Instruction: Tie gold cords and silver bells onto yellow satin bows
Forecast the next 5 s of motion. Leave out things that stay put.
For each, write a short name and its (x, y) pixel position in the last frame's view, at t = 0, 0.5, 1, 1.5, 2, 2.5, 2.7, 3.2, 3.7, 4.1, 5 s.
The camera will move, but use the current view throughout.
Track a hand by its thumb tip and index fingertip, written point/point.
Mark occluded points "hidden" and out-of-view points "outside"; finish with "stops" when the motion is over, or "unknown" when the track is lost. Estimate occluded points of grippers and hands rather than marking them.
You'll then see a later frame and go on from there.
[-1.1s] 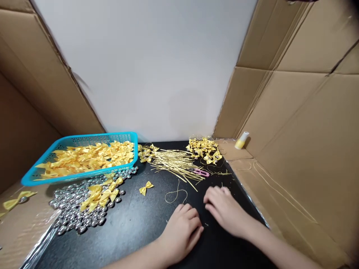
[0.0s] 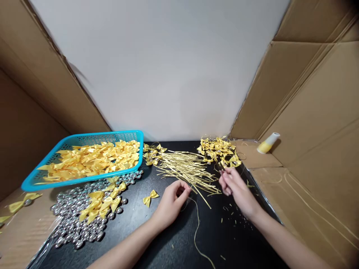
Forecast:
pink thread snips: (224, 177) (199, 194) (198, 193) (198, 193) (199, 192) (211, 178) (212, 178) (217, 179) stops
thin gold thread: (197, 224) (186, 224) (188, 228) (188, 228) (188, 228) (189, 226) (191, 224) (188, 199) stops
left hand: (191, 189)/(189, 194) (190, 187)/(186, 198) (194, 189)/(189, 201) (194, 189)/(189, 201) (194, 189)/(189, 201) (190, 187)/(187, 194) (180, 181)/(180, 181) outside/(217, 261) outside/(220, 261) (214, 254)/(215, 254) (215, 248)/(214, 254)
right hand: (223, 173)/(220, 177) (200, 190)/(199, 207) (200, 189)/(200, 208) (199, 190)/(202, 208) (200, 190)/(203, 208) (209, 179)/(209, 176) (209, 180)/(209, 177) (214, 177)/(211, 174) (217, 175)/(214, 174) stops

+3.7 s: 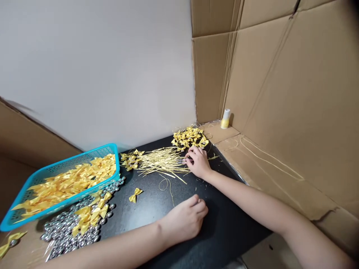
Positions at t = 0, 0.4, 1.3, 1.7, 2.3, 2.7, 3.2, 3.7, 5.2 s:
thin gold thread: (168, 186) (168, 186) (168, 186) (168, 186) (168, 186) (168, 186) (168, 186) (168, 186) (195, 187)
left hand: (203, 221)/(199, 219) (190, 215)/(191, 214) (193, 211)/(193, 215) (196, 217)/(197, 219) (197, 212)/(195, 213) (200, 219)/(198, 218) (200, 214)/(197, 214) (202, 212)/(197, 213) (186, 186)/(186, 185)
right hand: (188, 158)/(186, 159) (189, 157)/(187, 158) (188, 158)/(187, 160) (188, 158)/(187, 160) (187, 159)/(186, 161) (187, 159)/(186, 161) (188, 159)/(186, 161) (188, 159)/(187, 161) (187, 150)/(186, 152)

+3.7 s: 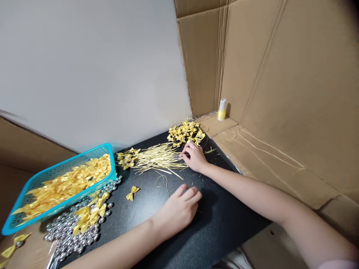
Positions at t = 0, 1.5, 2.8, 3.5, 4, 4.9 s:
thin gold thread: (163, 182) (192, 182) (161, 180) (159, 180) (176, 176) (171, 173)
left hand: (198, 206)/(194, 208) (181, 182)/(181, 180) (193, 177)/(195, 173) (193, 172)/(193, 175) (178, 164)/(179, 168) (169, 165)/(170, 170)
right hand: (183, 154)/(183, 157) (180, 145)/(180, 148) unknown

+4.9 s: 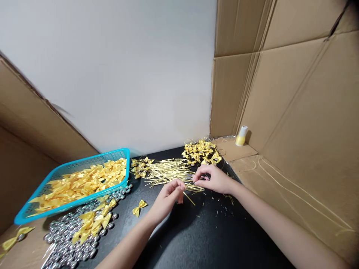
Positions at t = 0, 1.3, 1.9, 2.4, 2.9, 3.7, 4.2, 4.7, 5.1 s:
yellow satin bow: (139, 207) (139, 207) (139, 207) (139, 207) (140, 207) (133, 174) (126, 177) (132, 175) (128, 171)
thin gold thread: (184, 194) (138, 211) (177, 167) (218, 146) hidden hidden hidden hidden hidden
left hand: (185, 186)/(185, 191) (138, 173)/(143, 182) (151, 182)/(153, 189) (141, 195)/(138, 200) (153, 194)/(150, 194) (131, 176)/(128, 180) (123, 181)/(120, 190) (130, 181)/(130, 174) (130, 177)/(130, 170)
right hand: (194, 184)/(196, 185) (132, 166)/(140, 165) (221, 118)/(223, 123) (243, 123)/(246, 118) unknown

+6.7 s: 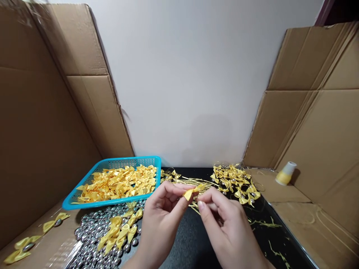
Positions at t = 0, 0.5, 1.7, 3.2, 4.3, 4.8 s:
yellow satin bow: (195, 191) (195, 194) (193, 198) (192, 197) (190, 201) (191, 200)
left hand: (193, 194)/(186, 199) (187, 201)/(187, 205) (188, 205)/(187, 209) (180, 205)/(187, 203) (183, 209)/(182, 211) (182, 207)/(186, 208)
right hand: (199, 204)/(198, 215) (199, 204)/(202, 219) (198, 206)/(196, 219) (196, 209)/(200, 220) (195, 213)/(197, 226) (196, 212)/(200, 226)

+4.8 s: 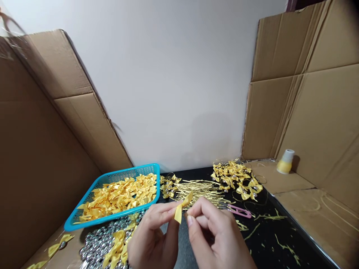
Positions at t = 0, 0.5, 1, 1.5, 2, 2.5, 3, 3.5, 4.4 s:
yellow satin bow: (182, 206) (182, 206) (183, 206) (183, 205) (184, 205) (187, 207) (180, 199) (191, 204) (208, 214)
left hand: (175, 214)/(176, 216) (173, 214)/(176, 214) (173, 214)/(177, 214) (174, 215)/(178, 214) (175, 216)/(179, 213) (179, 217)/(183, 215) (172, 207)/(174, 210) (182, 209)/(185, 213) (203, 215)/(206, 222)
right hand: (187, 218)/(192, 233) (187, 219)/(193, 233) (188, 219)/(195, 232) (187, 218)/(194, 231) (188, 219)/(197, 230) (189, 215)/(191, 226) (185, 218)/(188, 223) (189, 219)/(190, 194) (222, 160)/(224, 160)

